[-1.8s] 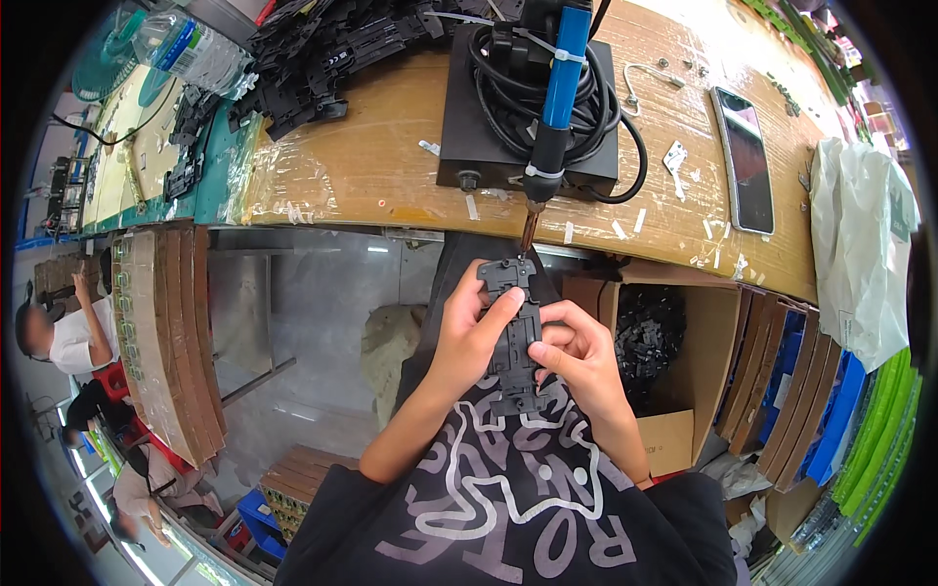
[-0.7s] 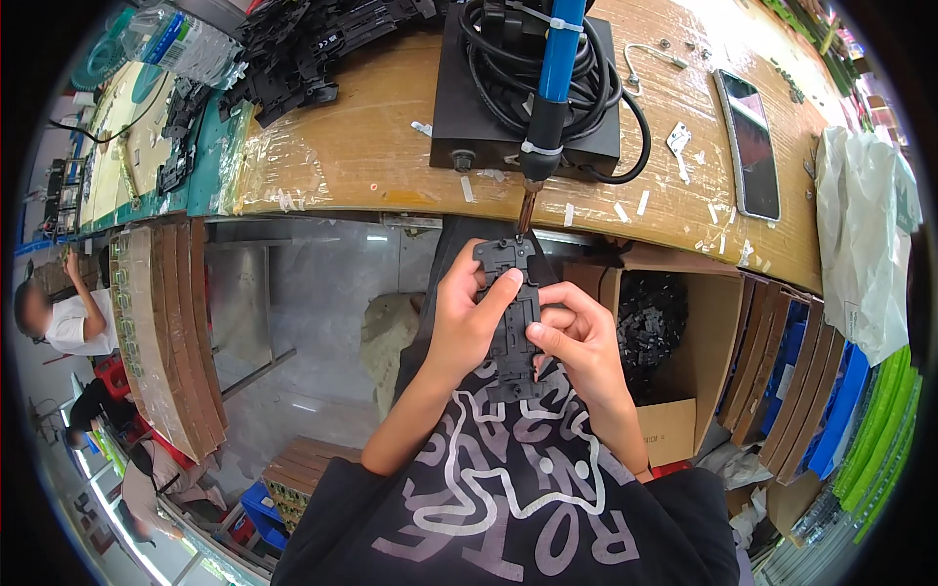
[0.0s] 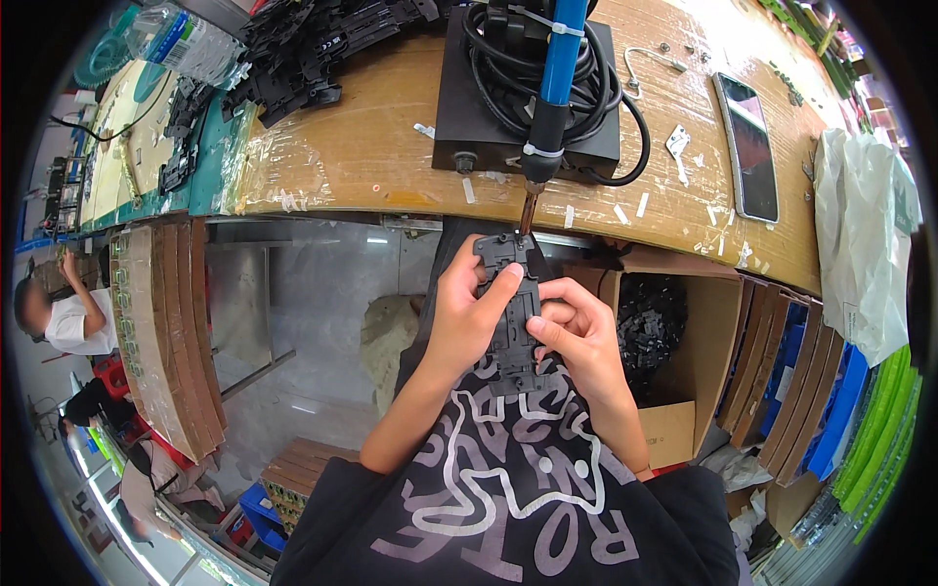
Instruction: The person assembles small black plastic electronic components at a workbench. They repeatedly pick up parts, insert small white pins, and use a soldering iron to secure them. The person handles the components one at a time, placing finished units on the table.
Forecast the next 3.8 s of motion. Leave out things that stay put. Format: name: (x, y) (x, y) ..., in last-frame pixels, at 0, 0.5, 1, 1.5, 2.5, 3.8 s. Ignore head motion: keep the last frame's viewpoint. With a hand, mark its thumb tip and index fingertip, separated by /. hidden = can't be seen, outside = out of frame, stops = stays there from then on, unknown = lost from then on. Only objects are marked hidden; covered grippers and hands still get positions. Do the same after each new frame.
black plastic chassis plate: (510, 312) (505, 306) (503, 309) (500, 310) (512, 317) (669, 319)
left hand: (515, 267)/(513, 255) (512, 262)/(507, 252) (510, 265)/(507, 256) (509, 266)/(506, 255) (519, 276)/(513, 265) (262, 83)/(256, 79)
right hand: (532, 321)/(530, 301) (528, 318)/(525, 300) (527, 319)/(527, 299) (528, 325)/(523, 303) (533, 326)/(530, 308) (671, 318)/(674, 323)

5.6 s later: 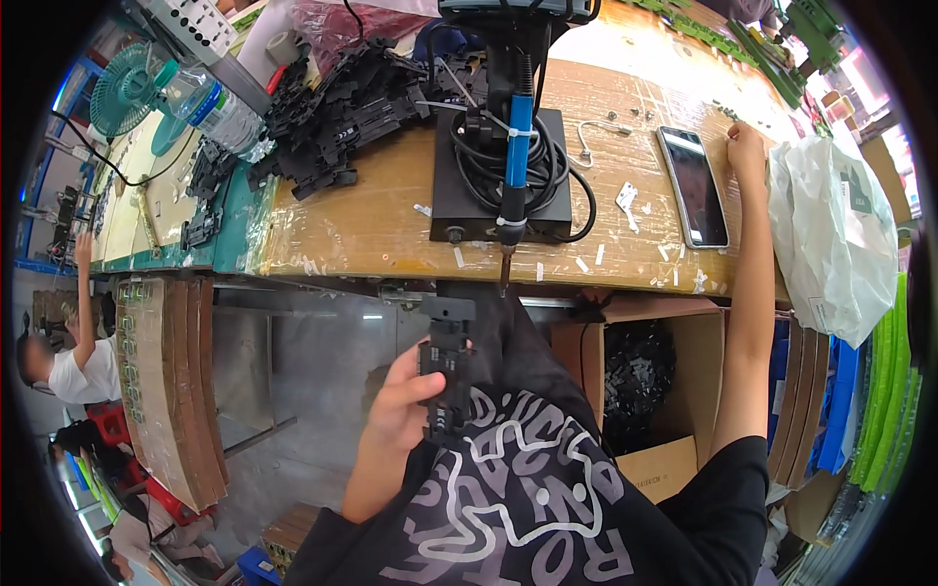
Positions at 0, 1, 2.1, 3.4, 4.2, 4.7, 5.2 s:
black plastic chassis plate: (446, 369) (494, 334) (471, 342) (487, 371) (486, 392) (490, 361) (491, 361)
small silver metal clip: hidden (594, 311) (558, 334) (562, 339) hidden hidden hidden
left hand: (438, 373)/(455, 342) (504, 345)/(487, 314) (487, 356)/(462, 329) (509, 376)/(477, 347) (505, 348)/(515, 341) (489, 321)/(490, 308) (490, 319)/(490, 306)
right hand: (734, 138)/(732, 134) (583, 317)/(586, 299) (562, 340)/(593, 317) (565, 343)/(566, 327) (531, 345)/(529, 329) (516, 354)/(515, 350) (517, 353)/(516, 350)

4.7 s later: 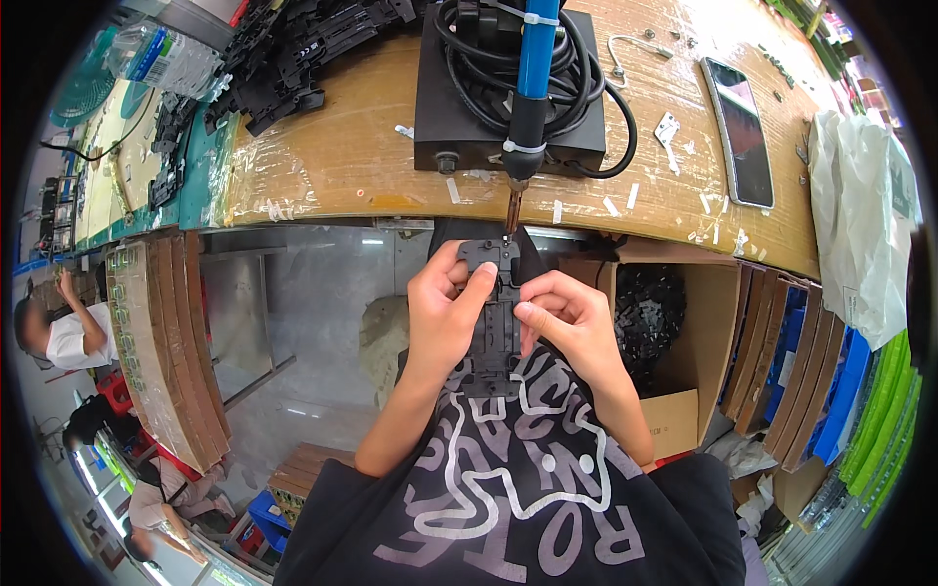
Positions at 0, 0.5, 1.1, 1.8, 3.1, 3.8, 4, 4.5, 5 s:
black plastic chassis plate: (491, 316) (492, 317) (496, 313) (496, 309) (499, 308) (498, 305) (498, 305) (497, 315) (545, 297)
left hand: (490, 268)/(492, 252) (492, 266)/(492, 249) (493, 268)/(489, 250) (495, 266)/(488, 248) (496, 259)/(493, 241) (496, 253)/(494, 234) (497, 255)/(495, 235) (491, 268)/(503, 258) (468, 261)/(458, 251)
right hand: (521, 309)/(521, 303) (523, 308)/(522, 303) (520, 302)/(519, 299) (519, 299)/(518, 295) (525, 298)/(524, 293) (525, 295)/(524, 290) (523, 296)/(525, 292) (522, 305)/(524, 301) (586, 285)/(590, 285)

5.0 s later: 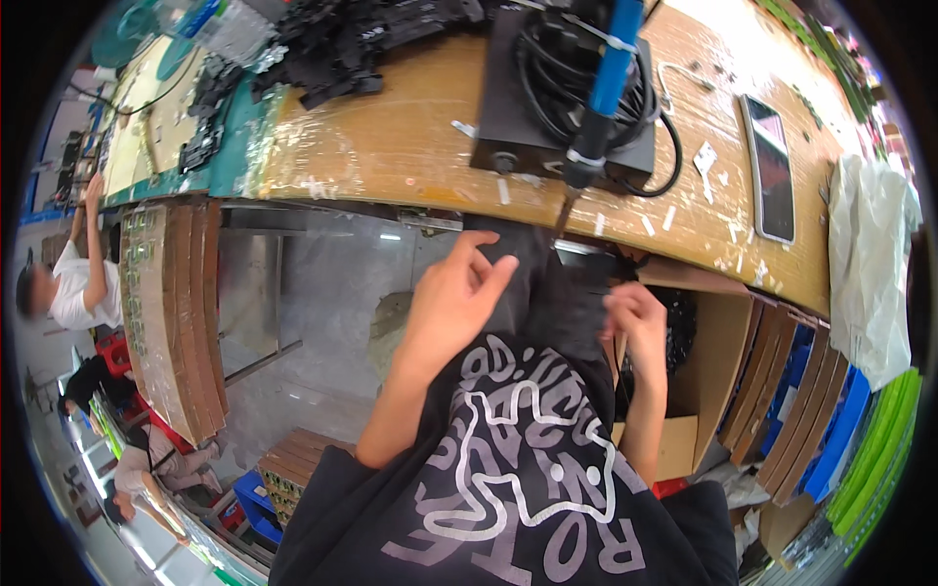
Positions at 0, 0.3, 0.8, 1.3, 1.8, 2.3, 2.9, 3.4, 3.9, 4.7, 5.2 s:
black plastic chassis plate: (569, 308) (694, 341) hidden hidden hidden hidden hidden hidden hidden hidden hidden
black plastic chassis plate: hidden hidden (330, 61) (292, 85) (255, 116) (412, 224) (473, 255) (568, 322) (566, 341) (558, 343) (538, 388)
small silver metal clip: hidden hidden hidden hidden hidden (745, 212) (691, 247) (655, 292) (617, 315) (602, 321) hidden
left hand: (505, 262)/(494, 252) (344, 152)/(349, 148) (321, 76)/(322, 97) (281, 115)/(286, 136) (260, 165)/(265, 160) (421, 284)/(423, 197) (424, 296)/(520, 251) (539, 351)/(573, 325) (542, 367)/(576, 312) (529, 374)/(564, 325) (519, 324)/(562, 333)
right hand: (610, 300)/(613, 300) (693, 344)/(694, 347) (824, 272)/(830, 264) (801, 136)/(801, 135) (808, 142)/(806, 144) (750, 222)/(753, 209) (691, 261)/(700, 244) (654, 297)/(677, 277) (621, 320)/(646, 292) (617, 324)/(629, 299) (612, 341)/(613, 327)

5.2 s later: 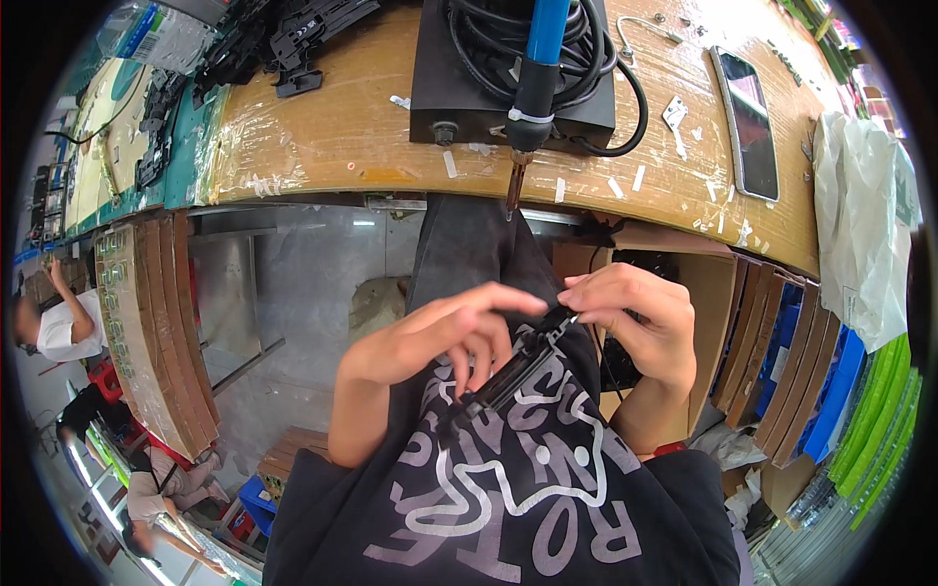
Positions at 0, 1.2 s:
black plastic chassis plate: (506, 374) (499, 302)
left hand: (474, 309)/(529, 311) (496, 240)/(497, 234)
right hand: (584, 317)/(583, 301) (527, 300)/(527, 276)

